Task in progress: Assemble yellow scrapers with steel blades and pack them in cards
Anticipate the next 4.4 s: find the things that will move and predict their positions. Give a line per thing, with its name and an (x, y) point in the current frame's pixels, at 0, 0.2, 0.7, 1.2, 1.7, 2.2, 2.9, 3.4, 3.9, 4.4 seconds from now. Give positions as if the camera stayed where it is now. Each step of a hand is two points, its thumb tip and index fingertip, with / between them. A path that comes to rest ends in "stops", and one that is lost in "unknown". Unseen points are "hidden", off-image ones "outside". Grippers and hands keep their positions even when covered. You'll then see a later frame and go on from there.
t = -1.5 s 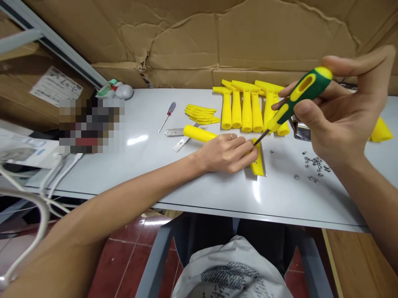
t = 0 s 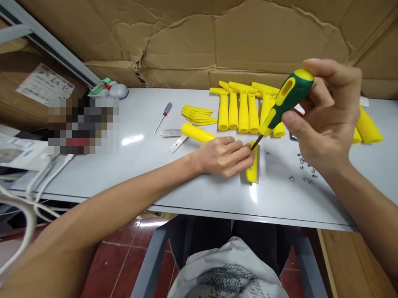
green and yellow screwdriver: (281, 105) (285, 103) (331, 81) (290, 104) (286, 105) (282, 106) (291, 107) (289, 101) (281, 107) (283, 106)
right hand: (283, 129)/(308, 65) (278, 126)/(309, 72) (324, 94)/outside (282, 121)/(324, 69) (282, 126)/(315, 71) (278, 128)/(307, 72) (262, 133)/(314, 77) (286, 117)/(326, 60) (276, 127)/(308, 69) (270, 133)/(320, 73)

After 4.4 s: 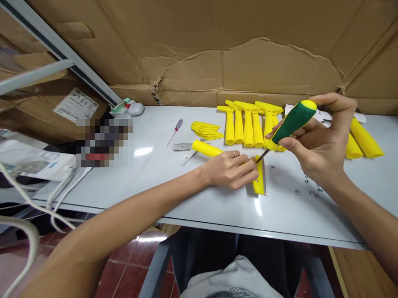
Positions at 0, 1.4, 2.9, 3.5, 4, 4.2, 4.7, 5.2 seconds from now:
green and yellow screwdriver: (285, 129) (292, 130) (279, 140) (283, 141) (279, 140) (279, 143) (274, 146) (278, 144)
yellow scraper with blade: (218, 152) (219, 153) (238, 170) (247, 173) (254, 173) stops
left hand: (255, 165)/(249, 169) (257, 168)/(249, 171) (250, 176)/(250, 173) (246, 175)/(251, 173) (251, 176)/(249, 172) (252, 177)/(249, 173) (245, 175)/(248, 172) (252, 173)/(248, 168)
right hand: (274, 151)/(313, 105) (280, 144)/(310, 93) (277, 148)/(298, 103) (279, 151)/(278, 106) (269, 145)/(289, 108) (265, 149)/(290, 112) (265, 148)/(284, 114) (263, 152)/(289, 111)

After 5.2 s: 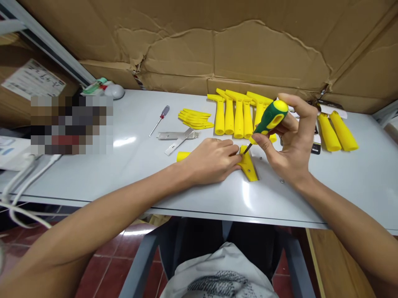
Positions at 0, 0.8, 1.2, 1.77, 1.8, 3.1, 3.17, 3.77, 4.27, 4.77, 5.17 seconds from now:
green and yellow screwdriver: (264, 127) (273, 136) (259, 149) (258, 150) (258, 150) (259, 153) stops
yellow scraper with blade: (244, 162) (242, 138) (231, 122) (228, 131) (228, 131) (220, 124) (219, 133) (223, 143) (222, 156) (227, 147) (232, 138)
black and white packaging card: hidden (308, 123) (308, 123) (308, 123) (308, 123) (298, 120) (301, 118) (298, 117) (294, 116) (278, 125) (265, 129)
left hand: (241, 164)/(237, 159) (238, 144)/(248, 131) (232, 131)/(240, 109) (240, 135)/(234, 120) (239, 134)/(234, 121) (233, 117)/(231, 116) (231, 114)/(231, 116) (231, 116)/(225, 113) (230, 115)/(219, 118) (218, 111)/(212, 114) (213, 107)/(210, 108)
right hand: (251, 140)/(278, 98) (267, 139)/(259, 119) (254, 152)/(258, 151) (254, 150)/(253, 147) (253, 150)/(251, 145) (289, 123)/(287, 109) (290, 123)/(291, 107) (286, 123)/(300, 97) (303, 119)/(296, 103) (299, 123)/(293, 113) (290, 116)/(279, 117)

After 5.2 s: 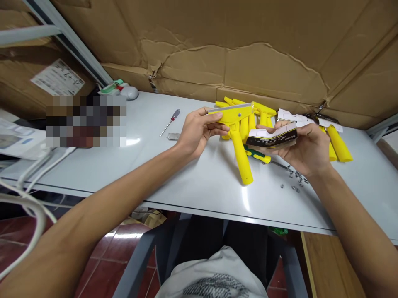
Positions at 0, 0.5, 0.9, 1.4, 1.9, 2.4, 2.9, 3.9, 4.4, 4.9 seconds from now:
yellow scraper with blade: (238, 142) (238, 125) (230, 113) (232, 105) (231, 104) (236, 104) (238, 117) (247, 110) (248, 122) (253, 128)
black and white packaging card: (272, 136) (268, 133) (271, 132) (273, 132) (273, 130) (273, 123) (270, 134) (279, 119) (266, 125) (260, 126)
left hand: (224, 114)/(221, 114) (212, 99)/(209, 100) (201, 90)/(196, 94) (203, 83)/(197, 90) (202, 81)/(194, 86) (212, 92)/(203, 91) (219, 109)/(217, 106) (223, 108)/(221, 106) (228, 115)/(225, 113) (239, 124)/(232, 118)
right hand: (292, 127)/(281, 127) (271, 131)/(271, 129) (271, 132)/(267, 134) (273, 129)/(266, 132) (292, 166)/(273, 109) (274, 130)/(278, 117) (271, 134)/(272, 118) (281, 124)/(278, 107) (266, 137)/(273, 125) (268, 141)/(266, 129)

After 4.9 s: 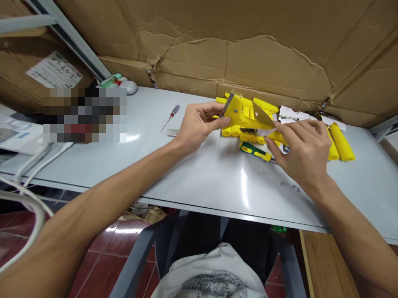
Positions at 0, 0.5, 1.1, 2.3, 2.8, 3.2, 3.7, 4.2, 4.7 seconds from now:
yellow scraper with blade: (255, 125) (265, 139) (277, 141) (396, 109) (355, 143) (353, 148) (351, 147) (362, 142) (362, 142)
black and white packaging card: (262, 123) (263, 134) (260, 130) outside (353, 124) (347, 123) (343, 119) (360, 118) (360, 118)
left hand: (240, 120)/(234, 114) (250, 138)/(244, 132) (243, 123)/(247, 124) (227, 118)/(225, 107) (225, 124)/(227, 115) (225, 124)/(227, 116) (200, 110)/(206, 110) (229, 128)/(232, 120) (230, 134)/(237, 127)
right hand: (270, 138)/(269, 126) (265, 143)/(256, 130) (264, 138)/(271, 132) (383, 103)/(392, 92) (347, 129)/(353, 126) (345, 128)/(346, 125) (348, 125)/(349, 126) (287, 128)/(283, 125) (273, 136)/(272, 128)

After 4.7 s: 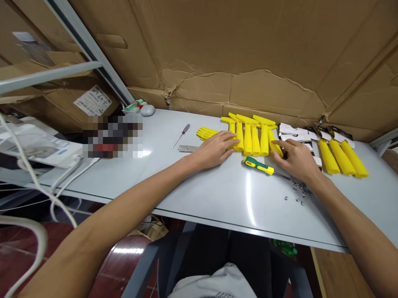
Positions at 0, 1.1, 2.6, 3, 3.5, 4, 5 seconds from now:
yellow scraper body: (274, 142) (299, 112) (230, 173) (228, 181) (227, 188) stops
steel blade: hidden hidden (194, 156) (192, 156) (228, 150) (255, 150) (257, 163)
left hand: (234, 149)/(240, 143) (233, 148)/(242, 144) (217, 148)/(210, 145) (208, 154)/(204, 150) (242, 144)/(229, 141) (250, 152)/(244, 146) (247, 174)/(247, 176)
right hand: (274, 151)/(272, 143) (301, 131)/(311, 132) (250, 175)/(247, 172) (247, 184)/(243, 179) (243, 192)/(240, 188) (262, 159)/(276, 157) (260, 168)/(254, 156)

